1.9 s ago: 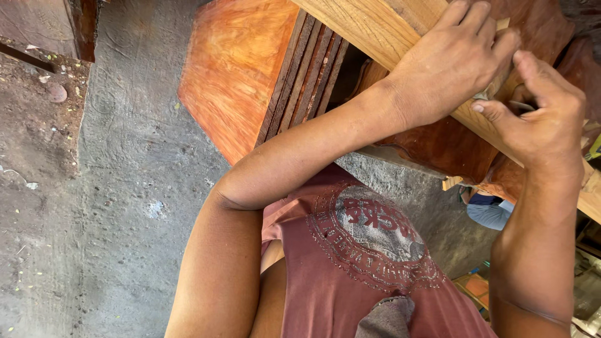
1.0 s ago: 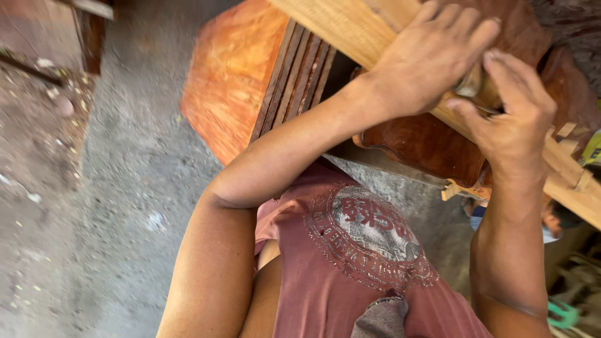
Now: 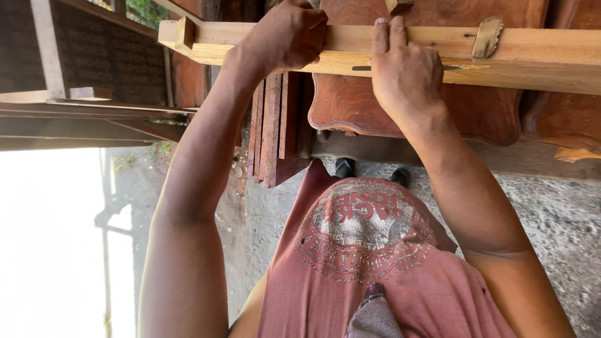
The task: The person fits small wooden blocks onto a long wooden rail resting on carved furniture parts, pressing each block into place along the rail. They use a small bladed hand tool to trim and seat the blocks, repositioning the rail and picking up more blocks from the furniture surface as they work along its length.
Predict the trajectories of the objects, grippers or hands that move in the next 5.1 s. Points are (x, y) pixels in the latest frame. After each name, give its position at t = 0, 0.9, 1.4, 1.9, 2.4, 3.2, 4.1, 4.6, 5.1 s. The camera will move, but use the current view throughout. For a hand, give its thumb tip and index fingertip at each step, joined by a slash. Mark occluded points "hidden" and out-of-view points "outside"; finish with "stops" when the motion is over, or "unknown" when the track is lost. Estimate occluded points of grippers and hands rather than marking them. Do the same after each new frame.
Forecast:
long notched wooden rail: (488, 58) (478, 41) (487, 42) (514, 68) (514, 68) (594, 83) (505, 54) stops
small flat bladed tool: (366, 69) hidden hidden (457, 131) outside outside (582, 117) (385, 85) (367, 62)
small slanted wooden block: (319, 36) (308, 24) (312, 32) (312, 10) outside outside stops
small wooden wedge block: hidden hidden hidden hidden outside outside (314, 36) (320, 37) (327, 33)
left hand: (318, 43)/(312, 36) (308, 38)/(309, 18) (311, 50)/(315, 12) (322, 46)/outside (427, 20)/outside outside (312, 66)/(308, 14) (320, 56)/(328, 18) (327, 58)/(309, 21)
right hand: (383, 51)/(387, 16) (375, 39)/(374, 2) (379, 45)/(380, 6) (442, 106)/(470, 72) outside outside (558, 103)/(586, 73) (369, 83)/(375, 47) (344, 56)/(340, 17)

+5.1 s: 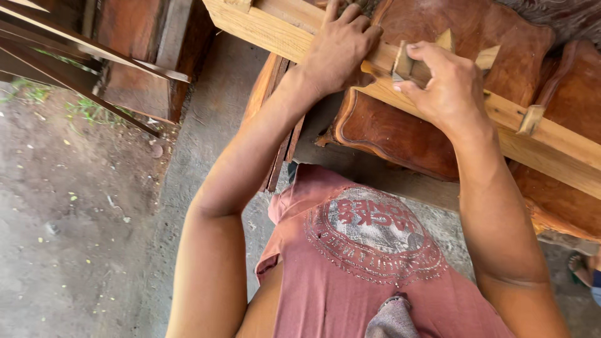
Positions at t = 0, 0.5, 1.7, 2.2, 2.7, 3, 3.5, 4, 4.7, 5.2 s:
long notched wooden rail: (531, 139) (540, 148) (566, 152) (556, 153) (555, 152) (553, 150) (557, 155) (554, 151) (531, 136) (526, 128)
small flat bladed tool: (439, 106) (433, 79) (462, 88) (466, 81) (442, 87) (438, 85) (474, 77) (472, 46) (581, 65) (505, 52)
small wooden wedge block: (404, 62) (412, 64) (422, 68) (422, 68) (422, 69) (420, 68) (450, 53) (440, 49) (448, 72) (430, 92)
left hand: (369, 78)/(372, 37) (392, 67)/(390, 41) (405, 92)/(405, 33) (398, 83)/(399, 40) (397, 86)/(396, 38) (396, 86)/(396, 37) (396, 88)/(396, 37) (400, 88)/(400, 35) (390, 95)/(398, 46) (372, 101)/(391, 53)
right hand: (398, 86)/(415, 51) (403, 89)/(421, 41) (422, 101)/(447, 47) (423, 103)/(446, 36) (416, 99)/(428, 48) (410, 96)/(422, 42) (435, 68)/(451, 46) (424, 69)/(459, 49) (472, 58)/(481, 45) (438, 87)/(431, 81)

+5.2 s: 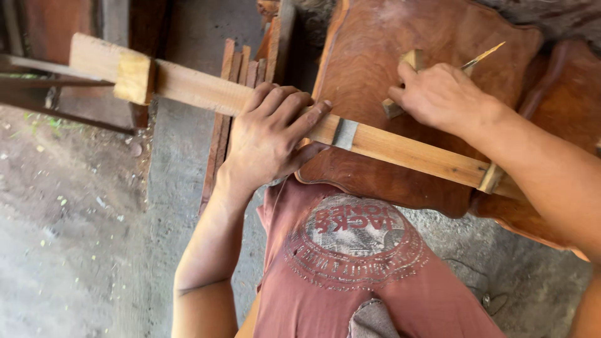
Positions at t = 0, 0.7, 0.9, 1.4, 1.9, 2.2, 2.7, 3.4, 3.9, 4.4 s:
long notched wooden rail: (479, 175) (486, 202) (486, 212) (504, 217) (487, 218) (479, 220) (481, 220) (474, 218) (480, 215) (497, 216)
small flat bladed tool: (474, 62) (438, 90) (427, 99) (395, 124) (394, 146) (384, 136) (380, 137) (388, 132) (383, 144) (404, 127)
small wooden wedge block: (393, 106) (361, 112) (357, 120) (368, 119) (363, 134) (352, 125) (351, 120) (361, 117) (355, 123) (363, 120)
left hand: (315, 146)/(327, 100) (329, 145)/(327, 95) (332, 143)/(326, 90) (351, 146)/(347, 99) (350, 133)/(338, 103) (336, 142)/(340, 101) (342, 146)/(344, 91) (355, 139)/(345, 90) (348, 129)/(353, 89) (338, 137)/(349, 81)
right hand: (402, 99)/(395, 92) (348, 138)/(375, 95) (362, 138)/(379, 101) (371, 135)/(384, 102) (366, 154)/(382, 128) (344, 145)/(366, 116) (357, 137)/(369, 116) (362, 131)/(370, 113) (354, 148)/(364, 117) (370, 124)/(379, 112)

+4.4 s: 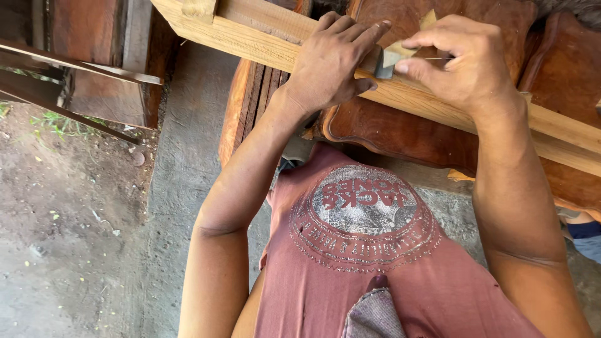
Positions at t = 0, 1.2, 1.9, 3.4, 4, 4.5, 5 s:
long notched wooden rail: (533, 131) (522, 127) (530, 130) (494, 127) (502, 120) (507, 114) (534, 116)
small flat bladed tool: (436, 58) (415, 77) (430, 80) (406, 123) (411, 124) (426, 117) (459, 113)
small wooden wedge block: (398, 54) (395, 59) (407, 64) hidden (325, 52) (324, 49) (396, 46)
left hand: (367, 88)/(383, 21) (377, 85)/(382, 27) (389, 60)/(400, 9) (317, 71)/(316, 67) (334, 43)/(305, 47) (327, 31)/(307, 37) (383, 70)/(399, 21)
right hand: (403, 62)/(412, 47) (393, 84)/(401, 55) (397, 84)/(404, 51) (419, 114)/(439, 91) (423, 112)/(449, 89) (437, 104)/(462, 82) (464, 103)/(484, 84)

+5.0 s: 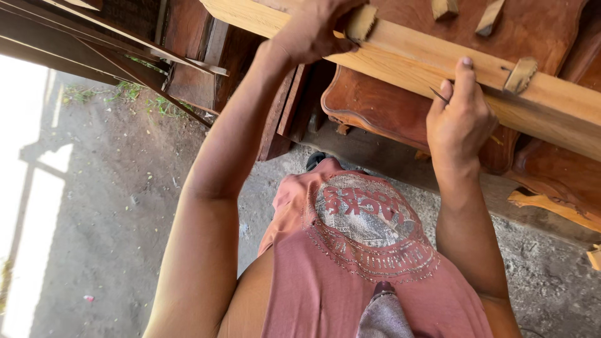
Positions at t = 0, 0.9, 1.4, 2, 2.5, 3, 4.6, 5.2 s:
long notched wooden rail: (521, 97) (539, 102) (539, 102) (539, 102) (539, 102) (529, 131) (408, 53) (408, 53)
small flat bladed tool: (439, 96) (424, 88) (391, 72) (342, 83) (380, 117) outside hidden (295, 39)
left hand: (357, 49)/outside (355, 62)/(350, 27) (280, 28)/outside outside (257, 23)/(263, 5) outside (214, 1)/outside (240, 8)/outside
right hand: (447, 85)/(464, 61) (413, 74)/(422, 50) (380, 61)/(387, 34) (327, 71)/(331, 44) (371, 96)/(384, 66) outside unknown

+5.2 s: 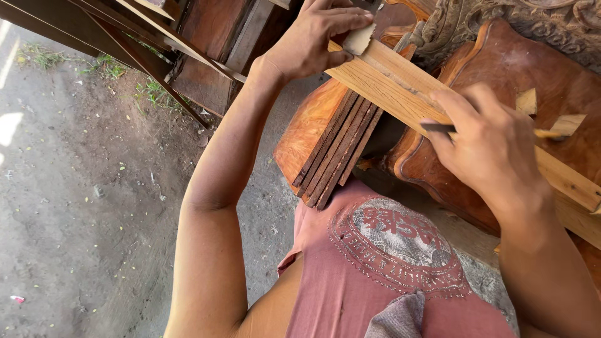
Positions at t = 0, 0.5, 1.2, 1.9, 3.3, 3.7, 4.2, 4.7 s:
long notched wooden rail: (563, 192) (544, 185) (563, 192) (578, 203) outside stops
small flat bladed tool: (441, 128) (378, 45) (387, 31) (399, 33) (476, 34) outside outside outside
small pale rough-edged wooden block: (359, 38) (348, 34) (340, 28) (346, 29) (432, 8) outside outside outside
left hand: (349, 59)/(369, 14) (341, 59)/outside (360, 59)/(349, 0) (362, 42)/(355, 24) (336, 40)/(325, 17) (401, 56)/(397, 59) (490, 97)/(500, 87) (518, 131)/(517, 125)
right hand: (425, 123)/(436, 92) (360, 54)/(371, 39) (365, 47)/(374, 12) (387, 38)/(384, 12) (447, 44)/outside outside outside unknown

